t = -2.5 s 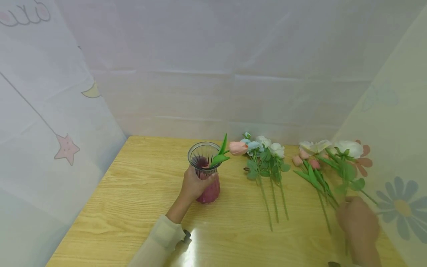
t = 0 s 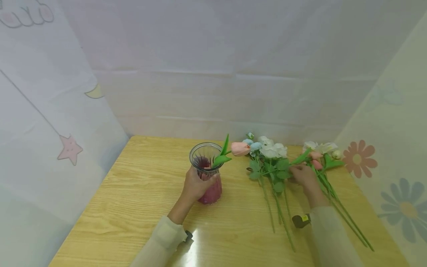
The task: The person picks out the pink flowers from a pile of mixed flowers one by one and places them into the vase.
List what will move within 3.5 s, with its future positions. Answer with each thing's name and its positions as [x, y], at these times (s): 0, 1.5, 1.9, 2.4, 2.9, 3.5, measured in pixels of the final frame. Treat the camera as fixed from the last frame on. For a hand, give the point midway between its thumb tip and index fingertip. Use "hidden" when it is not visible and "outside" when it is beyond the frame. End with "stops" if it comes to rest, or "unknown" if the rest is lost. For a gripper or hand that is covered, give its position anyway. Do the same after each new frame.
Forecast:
pink tulip: hidden hidden [314, 146] [317, 138] [314, 132] [309, 129]

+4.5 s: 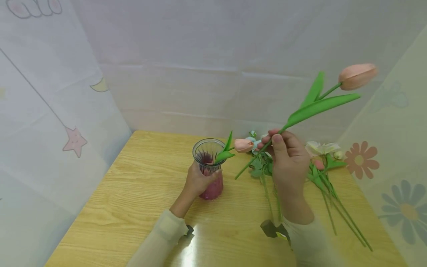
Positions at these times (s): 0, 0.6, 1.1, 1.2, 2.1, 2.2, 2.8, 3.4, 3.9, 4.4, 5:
pink tulip: hidden [268, 123] [254, 135] [249, 138] [231, 148] [230, 149] [218, 156] stops

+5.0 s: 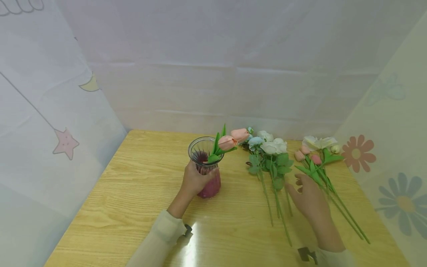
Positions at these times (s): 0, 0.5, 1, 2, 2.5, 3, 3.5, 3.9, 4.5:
cream-white tulip: [328, 157] [328, 157] [328, 157] [328, 157] [330, 150] [309, 148] [287, 151] [284, 152] [271, 157]
right hand: [296, 179] [316, 192] unknown

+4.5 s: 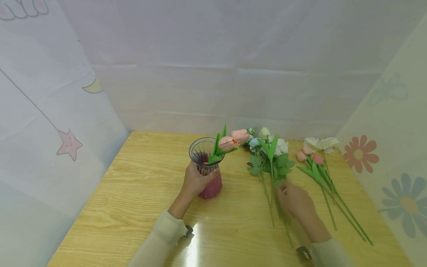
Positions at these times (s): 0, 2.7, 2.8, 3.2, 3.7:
white thin-stemmed flower: [323, 151] hidden [327, 150] [333, 138] [289, 141]

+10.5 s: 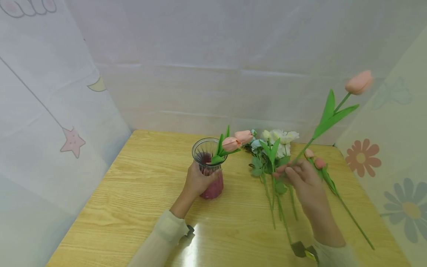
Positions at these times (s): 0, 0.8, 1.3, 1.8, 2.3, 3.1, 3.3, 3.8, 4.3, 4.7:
pink tulip: [316, 136] [292, 121] [275, 120] [261, 117] [246, 114] [225, 123] [225, 139] [208, 158] stops
right hand: [291, 170] [264, 159] [245, 154] [229, 148] [222, 144] [218, 145] [218, 145] [222, 145] [239, 147] [249, 152]

